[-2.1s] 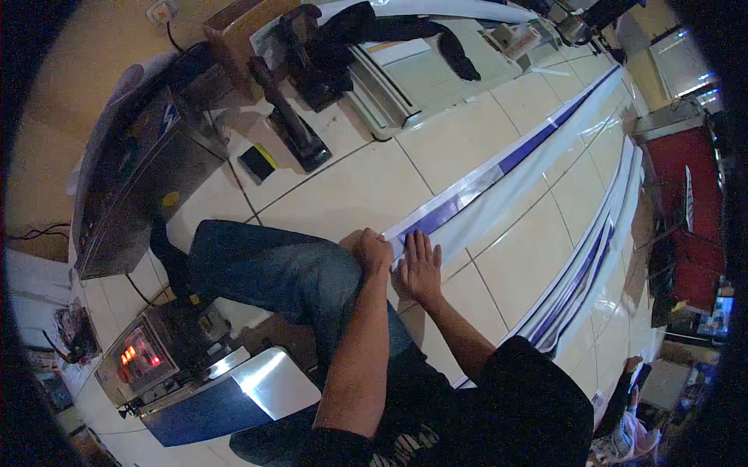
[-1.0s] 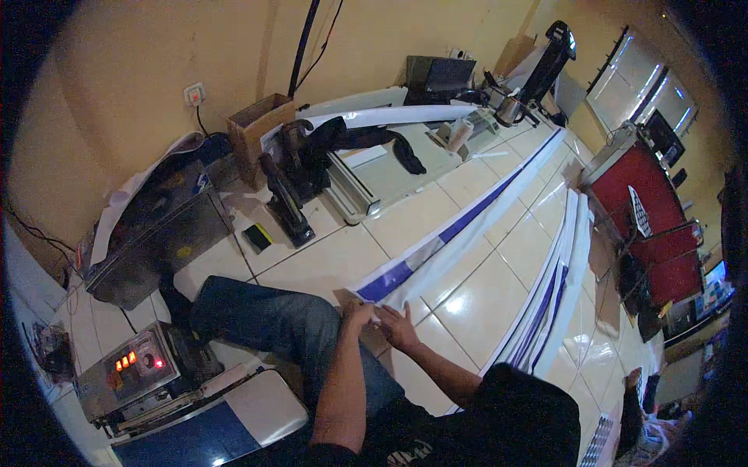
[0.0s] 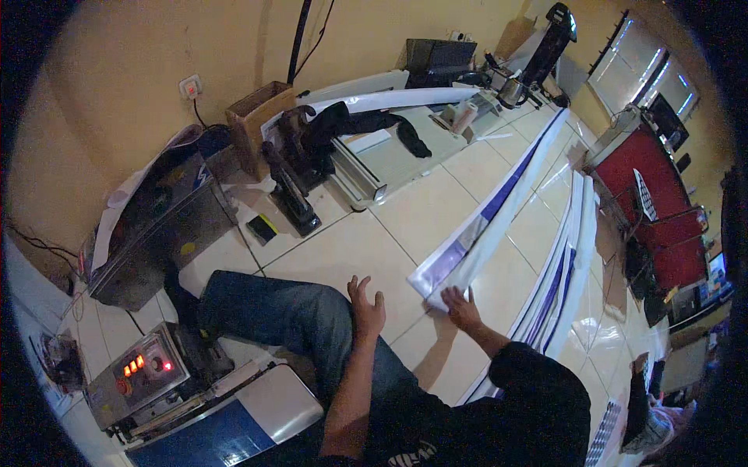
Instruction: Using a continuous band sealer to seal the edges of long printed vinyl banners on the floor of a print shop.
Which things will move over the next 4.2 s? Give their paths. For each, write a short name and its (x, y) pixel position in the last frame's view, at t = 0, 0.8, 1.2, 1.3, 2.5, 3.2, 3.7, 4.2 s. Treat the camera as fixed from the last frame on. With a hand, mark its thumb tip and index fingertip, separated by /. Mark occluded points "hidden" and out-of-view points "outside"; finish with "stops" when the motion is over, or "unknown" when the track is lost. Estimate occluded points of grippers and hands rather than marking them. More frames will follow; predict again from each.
long purple and white vinyl banner: (493, 219) (473, 198) (506, 234) (501, 239) (354, 362) (356, 360) (363, 350) (361, 349)
left hand: (380, 293)/(368, 278) (390, 306)/(385, 295) (399, 306)/(394, 297) (400, 310)/(392, 302) (239, 388)/(236, 386) (245, 405)/(243, 394) (244, 397)/(240, 391) (239, 393)/(236, 390)
right hand: (447, 311)/(443, 292) (417, 266)/(413, 245) (460, 323)/(459, 305) (453, 329)/(447, 311) (278, 387)/(260, 377) (265, 398)/(251, 387) (297, 374)/(292, 366) (360, 329)/(358, 323)

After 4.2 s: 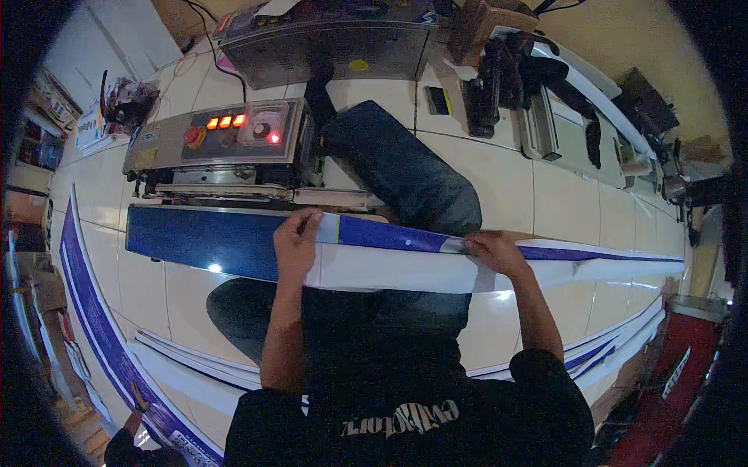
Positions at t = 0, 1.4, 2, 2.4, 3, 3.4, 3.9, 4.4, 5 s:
long purple and white vinyl banner: (462, 263) (448, 258) (454, 254) (443, 242) (412, 236) (395, 235) (412, 237) (417, 234) (397, 229)
left hand: (318, 215)/(315, 212) (330, 208)/(325, 205) (335, 209)/(330, 205) (307, 200)/(297, 206) (284, 199)/(268, 213) (246, 213)/(241, 216) (379, 227)/(346, 196) (360, 222)/(326, 198) (377, 219)/(339, 197)
right hand: (467, 246)/(467, 240) (391, 220)/(395, 217) (430, 217)/(436, 218) (396, 201)/(404, 203) (364, 192)/(375, 182) (345, 193)/(366, 184) (347, 194)/(359, 187) (443, 209)/(444, 207) (424, 199)/(428, 199)

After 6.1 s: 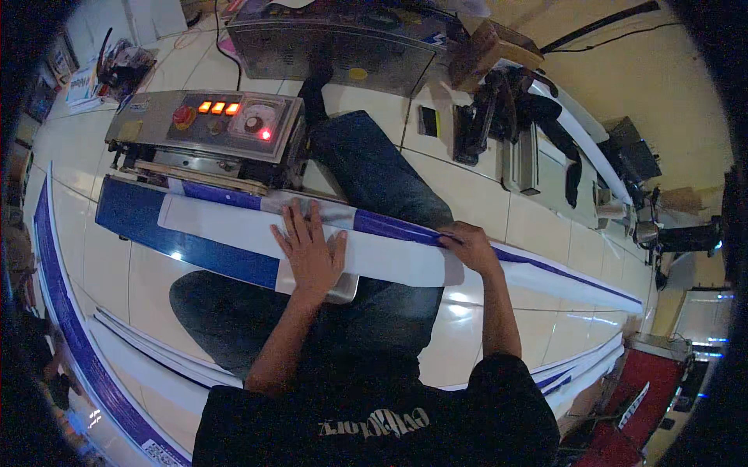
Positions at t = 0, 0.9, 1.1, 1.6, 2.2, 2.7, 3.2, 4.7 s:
long purple and white vinyl banner: (380, 248) (362, 243) (367, 243) (354, 243) (355, 239) (316, 222) (351, 242) (335, 235)
left hand: (341, 233)/(310, 204) (346, 236)/(322, 205) (339, 236)/(316, 206) (342, 236)/(318, 207) (353, 248)/(340, 219) (350, 245)/(336, 224) (346, 243)/(327, 211) (345, 240)/(321, 209)
right hand: (442, 240)/(441, 230) (467, 246)/(464, 236) (460, 242)/(459, 236) (457, 240)/(457, 237) (453, 237)/(454, 233) (458, 237)/(456, 231) (452, 237)/(450, 234) (445, 238)/(446, 233)

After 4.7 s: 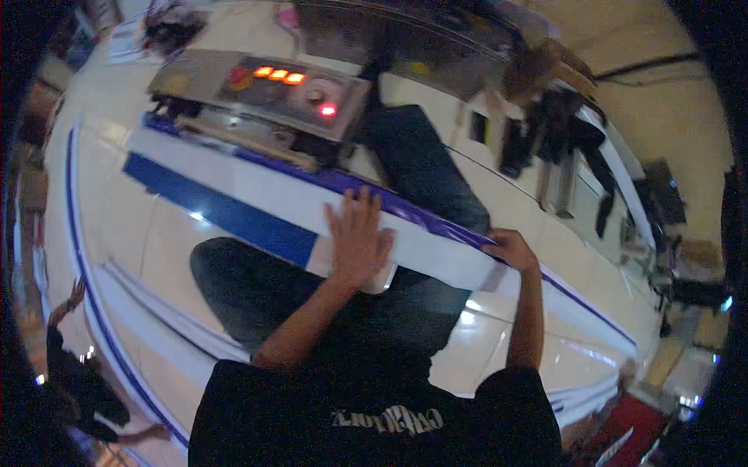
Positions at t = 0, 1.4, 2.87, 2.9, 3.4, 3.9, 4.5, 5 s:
left hand: (390, 232)/(373, 196) (393, 231)/(374, 195) (397, 224)/(382, 193) (396, 223)/(381, 193) (405, 224)/(386, 195) (407, 224)/(387, 194) (409, 226)/(390, 194) (412, 229)/(392, 195)
right hand: (484, 249)/(485, 244) (487, 246)/(489, 250) (501, 255)/(501, 252) (500, 255)/(500, 252) (495, 252)/(496, 250) stops

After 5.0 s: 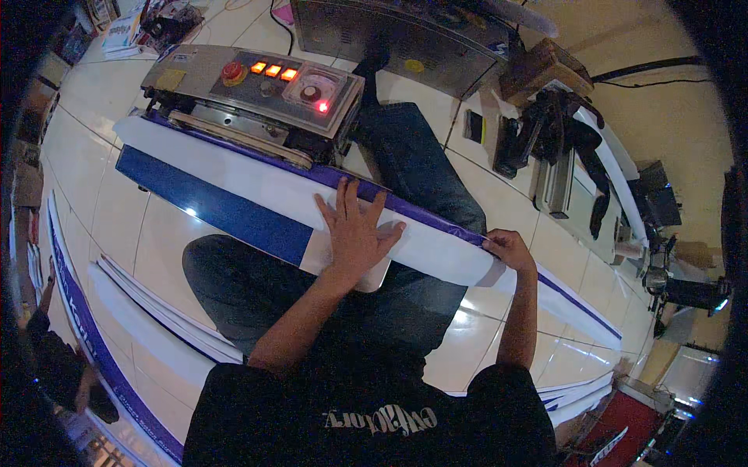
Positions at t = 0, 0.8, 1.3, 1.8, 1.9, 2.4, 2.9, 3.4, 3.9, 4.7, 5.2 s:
long purple and white vinyl banner: (368, 214) (367, 214) (363, 212) (354, 208) (355, 207) (354, 206) (354, 206) (349, 205) stops
left hand: (401, 226)/(380, 191) (402, 227)/(380, 193) (405, 231)/(384, 195) (414, 237)/(393, 198) (415, 238)/(394, 199) (407, 236)/(388, 198) (407, 234)/(387, 196) (409, 236)/(393, 200) stops

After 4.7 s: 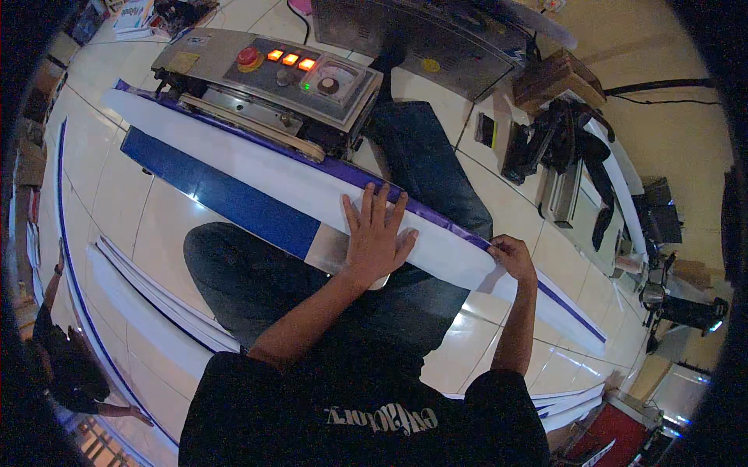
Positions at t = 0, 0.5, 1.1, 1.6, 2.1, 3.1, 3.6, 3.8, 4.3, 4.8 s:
long purple and white vinyl banner: (355, 198) (355, 199) (356, 199) (355, 198) (353, 197) (349, 198) (349, 200) (344, 200) (334, 197) (348, 197)
left hand: (414, 234)/(403, 196) (414, 234)/(405, 197) (415, 233)/(406, 198) (415, 233)/(407, 196) (415, 233)/(406, 196) (402, 253)/(387, 215) (462, 285)/(467, 245) (452, 294)/(459, 253) (395, 228)/(372, 188) (408, 235)/(388, 195)
right hand: (489, 249)/(490, 248) (485, 246)/(486, 246) (478, 236)/(484, 243) (488, 250)/(490, 244) (485, 242)/(486, 243) (478, 233)/(480, 235) (480, 233)/(483, 241) (479, 232)/(481, 237) (479, 245)/(481, 246) (489, 253)/(490, 248)

